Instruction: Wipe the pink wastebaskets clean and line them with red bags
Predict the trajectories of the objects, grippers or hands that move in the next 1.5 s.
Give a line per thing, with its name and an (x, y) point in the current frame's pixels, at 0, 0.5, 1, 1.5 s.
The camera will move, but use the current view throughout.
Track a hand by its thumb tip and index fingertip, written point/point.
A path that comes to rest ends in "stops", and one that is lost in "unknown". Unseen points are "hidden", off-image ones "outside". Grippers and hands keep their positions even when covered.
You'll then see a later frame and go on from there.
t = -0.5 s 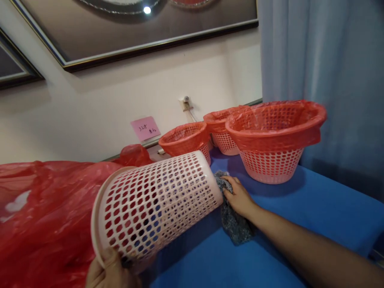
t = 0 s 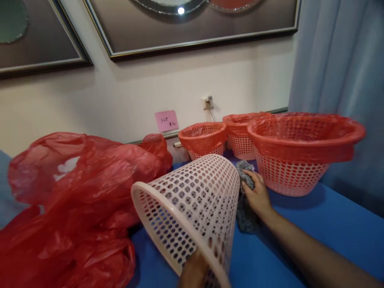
unlined pink mesh wastebasket: hidden (180, 227) (190, 223) hidden
gray cleaning cloth: (246, 198) (244, 206) (300, 202) (145, 255)
right hand: (243, 181)/(242, 172) (241, 187)/(239, 175) (289, 205)/(310, 185) (155, 260)/(134, 261)

